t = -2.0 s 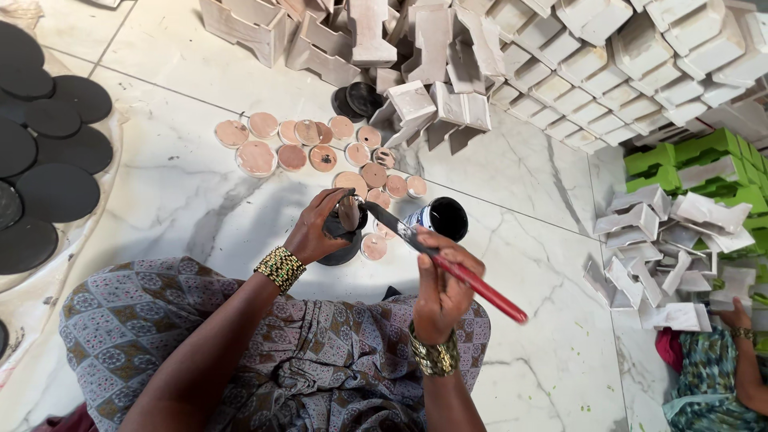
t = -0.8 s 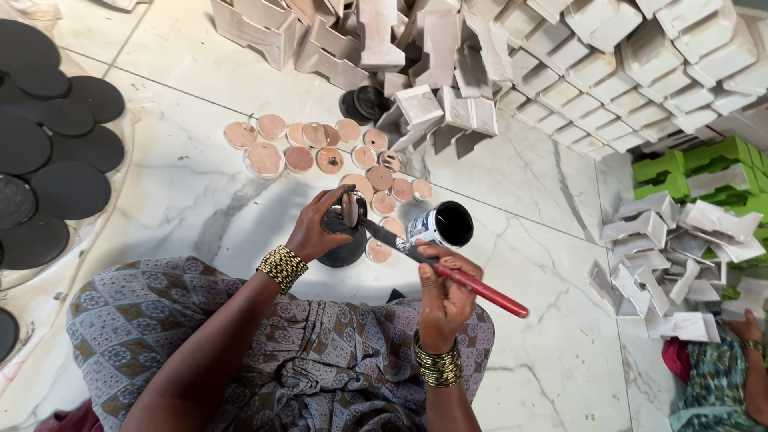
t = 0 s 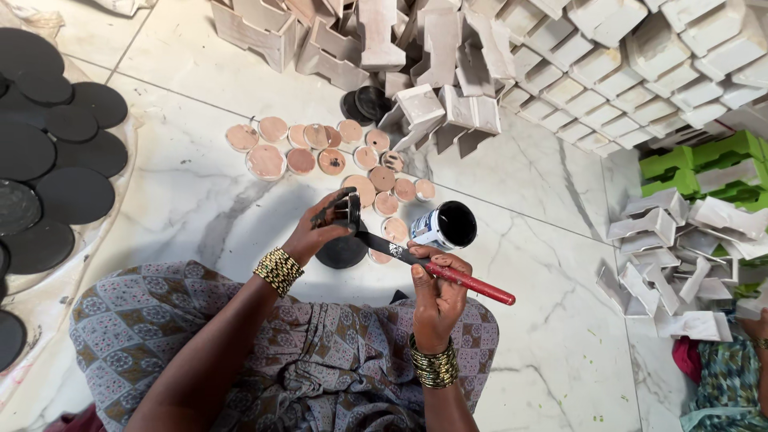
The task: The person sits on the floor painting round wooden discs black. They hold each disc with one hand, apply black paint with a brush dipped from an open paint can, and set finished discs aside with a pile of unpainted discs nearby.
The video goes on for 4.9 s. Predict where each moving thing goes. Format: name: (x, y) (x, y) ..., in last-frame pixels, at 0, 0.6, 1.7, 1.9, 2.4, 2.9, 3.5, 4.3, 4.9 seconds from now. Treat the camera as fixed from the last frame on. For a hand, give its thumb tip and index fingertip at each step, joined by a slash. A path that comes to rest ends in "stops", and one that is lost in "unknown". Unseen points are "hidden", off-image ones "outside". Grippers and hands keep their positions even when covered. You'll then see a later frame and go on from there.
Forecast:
red-handled paintbrush: (434, 268) (458, 267) (448, 252) (451, 256) (458, 263) (441, 261) (448, 257) (444, 262) (435, 265)
left hand: (346, 231)/(350, 191) (357, 248)/(345, 186) (358, 254)/(352, 192) (358, 254)/(350, 191) (359, 248)/(345, 181) (358, 247)/(344, 181) (360, 248)/(346, 181) (360, 246)/(346, 183) (354, 258)/(360, 196)
right hand: (416, 267)/(436, 258) (444, 266)/(468, 265) (430, 250)/(451, 244) (435, 252)/(460, 252) (440, 260)/(463, 257) (425, 258)/(443, 252) (429, 254)/(448, 250) (426, 262)/(446, 257) (418, 262)/(435, 260)

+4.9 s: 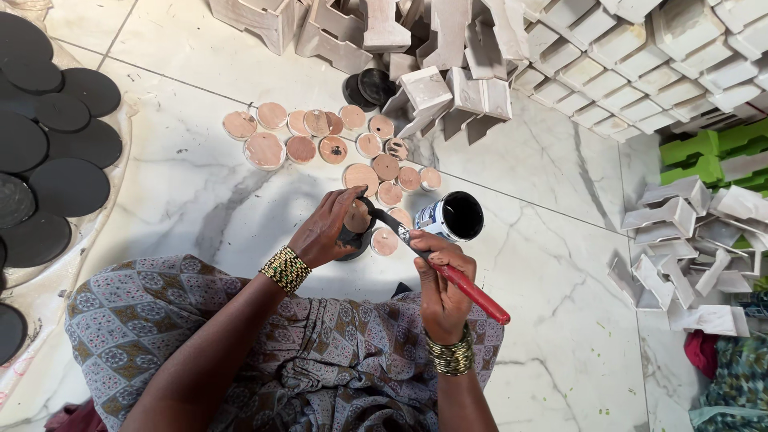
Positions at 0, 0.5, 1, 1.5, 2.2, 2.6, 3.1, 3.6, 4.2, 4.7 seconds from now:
red-handled paintbrush: (437, 263) (433, 267) (439, 265) (462, 253) (430, 240) (425, 235) (434, 233) (428, 241) (416, 246) (419, 249)
small round wooden disc piece: (355, 216) (355, 214) (353, 211) (340, 200) (326, 204) (328, 212) (330, 218) (320, 203) (326, 203) (335, 198)
left hand: (356, 251)/(361, 187) (357, 249)/(361, 184) (356, 246)/(354, 179) (347, 223)/(338, 175) (313, 208)/(324, 196) (315, 215)/(324, 204) (312, 218)/(325, 209) (305, 206)/(313, 198) (317, 201)/(319, 197) (326, 197)/(328, 192)
right hand: (418, 259)/(437, 258) (413, 263)/(429, 263) (422, 262)/(438, 259) (444, 251)/(466, 249) (443, 245)/(450, 238) (440, 239)/(446, 235) (442, 236)/(455, 232) (428, 244)/(445, 241) (407, 249)/(430, 247) (408, 250)/(430, 251)

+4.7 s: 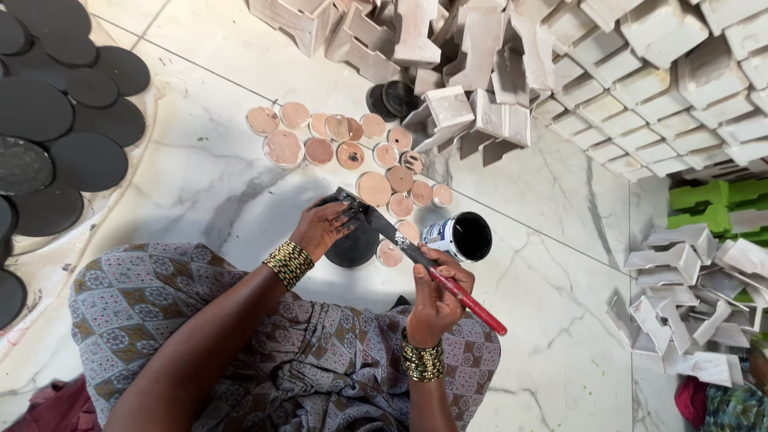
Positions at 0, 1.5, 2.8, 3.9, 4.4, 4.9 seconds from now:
red-handled paintbrush: (430, 266) (440, 266) (482, 281) (472, 265) (493, 279) (483, 277)
small round wooden disc piece: (348, 205) (345, 196) (371, 220) (377, 223) (368, 213) (364, 215)
left hand: (340, 204)/(342, 198) (337, 188)/(343, 188) (371, 250)/(375, 195) (371, 255)/(377, 197) (370, 238)/(372, 192) (365, 236)/(372, 197)
right hand: (419, 266)/(441, 270) (431, 269)/(457, 274) (470, 278)/(503, 277) (457, 262)/(484, 260) (510, 285)/(522, 279) (485, 285)/(507, 278)

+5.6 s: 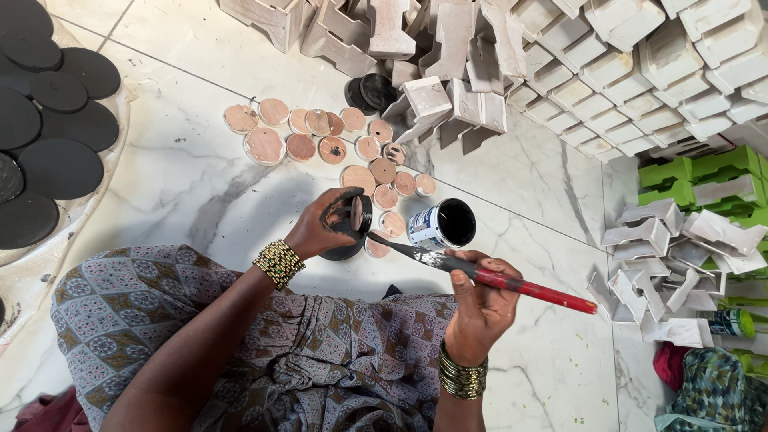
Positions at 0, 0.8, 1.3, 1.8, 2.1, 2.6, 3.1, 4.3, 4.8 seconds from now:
red-handled paintbrush: (475, 272) (466, 268) (473, 257) (471, 245) (434, 265) (436, 251) (435, 257) (394, 236) (404, 237)
small round wooden disc piece: (353, 215) (363, 219) (343, 197) (345, 210) (344, 208) (329, 205) (335, 229) (338, 235) (338, 235)
left hand: (354, 241)/(358, 191) (359, 248)/(359, 182) (321, 196)/(345, 192) (323, 206)/(348, 199) (325, 206)/(346, 200) (323, 216)/(329, 192) (329, 258)/(334, 194) stops
right hand: (454, 272)/(486, 263) (441, 267)/(465, 262) (481, 263)/(497, 253) (461, 245)/(487, 244) (414, 261)/(441, 258) (429, 252)/(448, 250) (430, 255)/(445, 252) (384, 234)/(403, 228) (386, 236)/(408, 231)

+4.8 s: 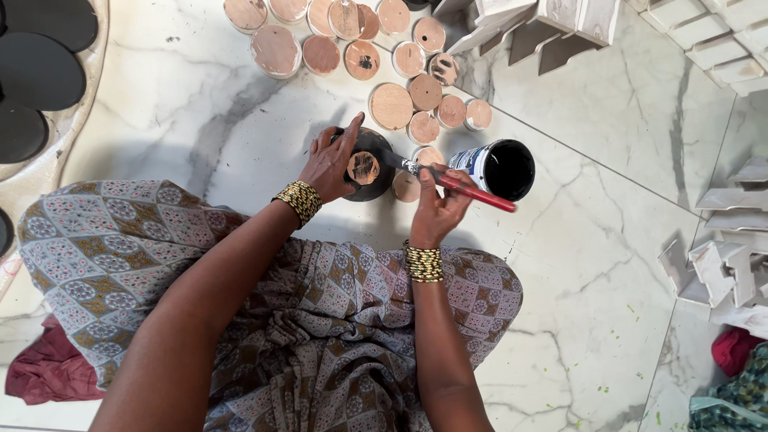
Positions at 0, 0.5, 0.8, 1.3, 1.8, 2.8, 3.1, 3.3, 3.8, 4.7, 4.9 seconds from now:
red-handled paintbrush: (442, 179) (433, 180) (444, 185) (449, 185) (428, 191) (544, 200) (528, 194) (563, 222) (510, 203) (442, 171) (431, 201)
left hand: (353, 190)/(362, 110) (352, 188)/(360, 109) (352, 188)/(360, 108) (334, 145)/(323, 111) (345, 134)/(345, 136) (322, 141)/(329, 143) (309, 133)/(325, 134) (307, 123)/(330, 123) (308, 90)/(340, 104) (344, 113)/(357, 123) (346, 114)/(359, 124)
right hand: (420, 175)/(447, 172) (419, 176)/(445, 173) (431, 180)/(454, 177) (434, 184)/(458, 179) (421, 188)/(447, 184) (531, 191)/(559, 196) (516, 185)/(536, 185) (556, 217)/(575, 225) (508, 204)/(530, 203) (422, 173)/(448, 165) (417, 199)/(440, 190)

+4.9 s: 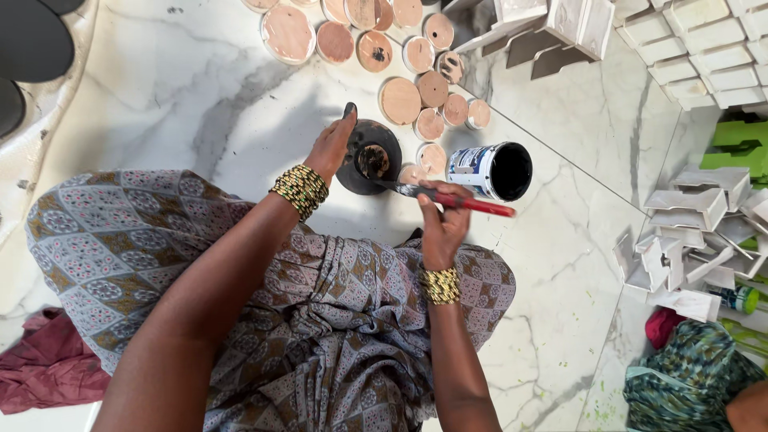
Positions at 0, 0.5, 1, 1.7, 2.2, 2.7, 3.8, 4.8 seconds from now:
red-handled paintbrush: (437, 197) (464, 191) (459, 192) (456, 171) (449, 172) (428, 186) (443, 189) (430, 185)
left hand: (357, 106)/(361, 115) (354, 109)/(357, 118) (357, 102)/(364, 112) (352, 104)/(359, 113) (354, 104)/(360, 115) (355, 103)/(361, 110) (375, 121)/(375, 111) (367, 111)/(365, 117)
right hand: (423, 195)/(447, 187) (443, 181)/(472, 181) (444, 184)/(472, 183) (433, 163)/(463, 161) (437, 163)/(466, 162) (410, 186)/(437, 178) (430, 188)/(455, 180) (410, 185)/(429, 178)

